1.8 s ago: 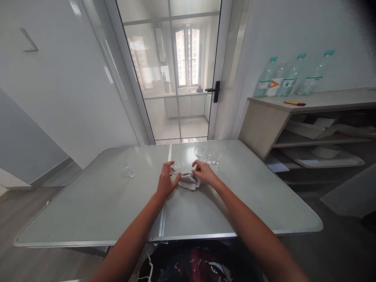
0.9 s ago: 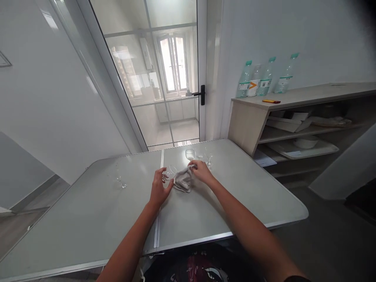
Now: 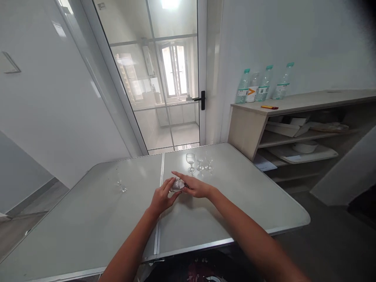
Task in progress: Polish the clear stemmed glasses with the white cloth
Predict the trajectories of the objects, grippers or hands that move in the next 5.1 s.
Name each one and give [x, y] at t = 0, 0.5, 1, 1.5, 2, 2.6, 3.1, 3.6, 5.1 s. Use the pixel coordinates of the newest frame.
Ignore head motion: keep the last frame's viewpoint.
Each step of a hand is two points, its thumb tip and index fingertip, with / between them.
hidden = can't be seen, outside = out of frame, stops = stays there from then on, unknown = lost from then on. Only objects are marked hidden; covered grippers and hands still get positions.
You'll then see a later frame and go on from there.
white cloth: [179, 185] [187, 187] [185, 199] [184, 183] [185, 194] [182, 186] [183, 183] [191, 166] [186, 181]
clear stemmed glass: [175, 187] [179, 193] [171, 198] [175, 185] [174, 192] [175, 190] [177, 190] [179, 181] [180, 186]
left hand: [178, 192]/[176, 179] [180, 182]/[185, 185] [176, 187]/[178, 194] [179, 187]/[176, 176] [176, 186]/[179, 186] [174, 191]/[176, 178] [179, 188]/[182, 187] [178, 186]/[176, 176] [180, 185]/[183, 183]
right hand: [182, 190]/[173, 173] [188, 178]/[179, 169] [190, 195]/[174, 186] [185, 179]/[180, 167] [188, 191]/[174, 178] [183, 180]/[177, 169] [184, 174]/[181, 172] [193, 171]/[190, 163] [187, 171]/[180, 168]

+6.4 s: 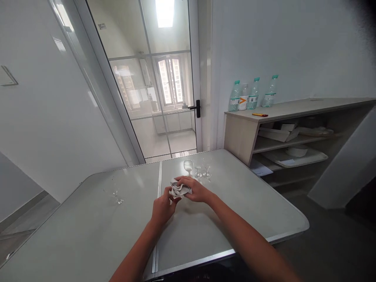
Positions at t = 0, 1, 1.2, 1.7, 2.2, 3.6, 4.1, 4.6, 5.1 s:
white cloth: [179, 189] [178, 191] [183, 189] [175, 180] [177, 196] [174, 194] [185, 203] [170, 192] [179, 194]
clear stemmed glass: [175, 196] [175, 196] [181, 195] [165, 189] [177, 192] [173, 192] [189, 203] [172, 194] [177, 193]
left hand: [178, 198]/[173, 190] [179, 200]/[173, 198] [182, 201]/[175, 202] [167, 188]/[161, 198] [176, 201]/[174, 197] [173, 200]/[171, 198] [180, 203]/[178, 203] [170, 198]/[170, 197] [173, 201]/[175, 189]
right hand: [184, 194]/[177, 188] [182, 192]/[180, 194] [184, 183]/[184, 189] [180, 185]/[175, 181] [180, 196]/[174, 197] [179, 195]/[171, 192] [184, 191]/[184, 195] [174, 192]/[173, 193] [183, 189]/[176, 188]

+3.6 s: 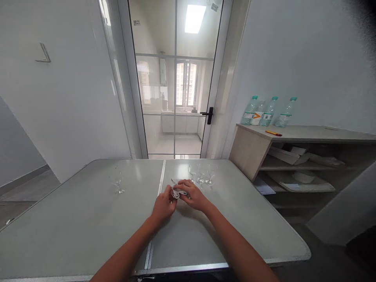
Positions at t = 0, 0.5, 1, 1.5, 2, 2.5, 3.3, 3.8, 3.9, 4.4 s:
white cloth: [177, 193] [187, 205] [174, 191] [181, 195] [177, 197] [181, 189] [177, 193] [176, 194] [177, 193] [175, 197]
clear stemmed glass: [176, 191] [191, 205] [174, 193] [179, 194] [176, 196] [177, 191] [176, 187] [175, 187] [176, 187] [171, 187]
left hand: [175, 199]/[173, 197] [182, 204]/[180, 203] [172, 197]/[172, 195] [174, 200]/[177, 189] [171, 198]/[173, 193] [176, 197]/[175, 193] [174, 189]/[174, 182] [171, 187]/[174, 181] [172, 187]/[175, 181] [172, 188]/[171, 180]
right hand: [182, 196]/[175, 191] [187, 193]/[187, 197] [178, 192]/[176, 193] [186, 191]/[179, 188] [184, 196]/[175, 192] [187, 191]/[180, 187] [178, 193]/[175, 191] [174, 201]/[172, 195] stops

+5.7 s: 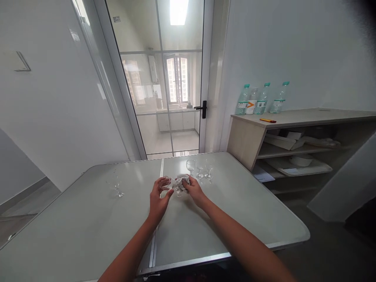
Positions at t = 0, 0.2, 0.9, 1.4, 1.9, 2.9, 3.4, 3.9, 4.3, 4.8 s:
white cloth: [183, 183] [186, 182] [184, 184] [180, 187] [182, 183] [186, 182] [183, 188] [180, 194] [178, 186] [176, 195]
clear stemmed glass: [167, 185] [167, 186] [164, 183] [170, 188] [174, 189] [164, 184] [164, 185] [164, 186] [160, 183] [160, 186]
left hand: [173, 189]/[165, 179] [172, 190]/[164, 180] [167, 185]/[159, 177] [170, 185]/[166, 178] [170, 186]/[169, 178] [161, 184]/[155, 177] [162, 185]/[157, 178] [165, 187]/[157, 179] [162, 184]/[151, 177] [167, 187]/[155, 178]
right hand: [182, 180]/[180, 181] [184, 181]/[187, 179] [182, 181]/[183, 179] [179, 190]/[177, 186] [182, 179]/[182, 179] [186, 177]/[182, 171] [184, 181]/[184, 185] [184, 177]/[181, 186] [181, 181]/[178, 180] [179, 184]/[177, 186]

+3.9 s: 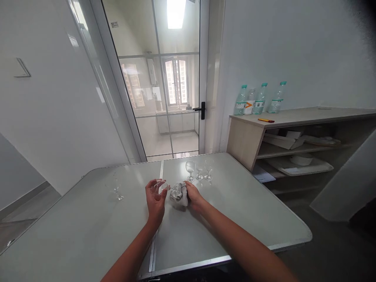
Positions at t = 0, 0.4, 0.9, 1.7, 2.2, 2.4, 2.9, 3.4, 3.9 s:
white cloth: [179, 196] [177, 188] [175, 197] [177, 198] [177, 197] [178, 199] [193, 217] [193, 217] [196, 208]
clear stemmed glass: [163, 189] [159, 185] [159, 189] [164, 190] [165, 191] [162, 190] [167, 189] [171, 186] [192, 174]
left hand: [164, 189]/[156, 182] [161, 187]/[149, 180] [166, 190]/[154, 181] [171, 193]/[159, 182] [172, 194]/[161, 182] [167, 190]/[156, 181] [173, 191]/[165, 181] [169, 187]/[164, 178] [149, 185]/[140, 177]
right hand: [184, 179]/[181, 188] [180, 183]/[177, 182] [178, 186]/[176, 188] [179, 186]/[177, 189] [180, 187]/[177, 189] [179, 190]/[176, 193] [181, 208]/[171, 203] [181, 210]/[173, 202] [194, 196]/[191, 186]

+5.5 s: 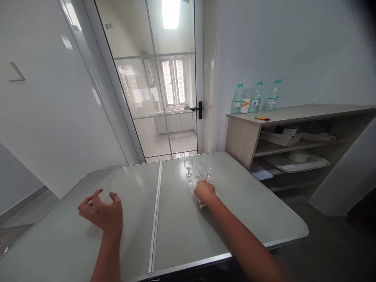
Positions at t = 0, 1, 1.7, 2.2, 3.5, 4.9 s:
white cloth: hidden [195, 208] [184, 200] [183, 196] [184, 199] [176, 195]
clear stemmed glass: [112, 190] [112, 195] [109, 196] [136, 184] [166, 188] [167, 205]
left hand: [112, 193]/[101, 189] [123, 194]/[105, 189] [119, 191]/[108, 188] [128, 179]/[132, 175] [169, 192]/[168, 179] [175, 202]/[176, 191]

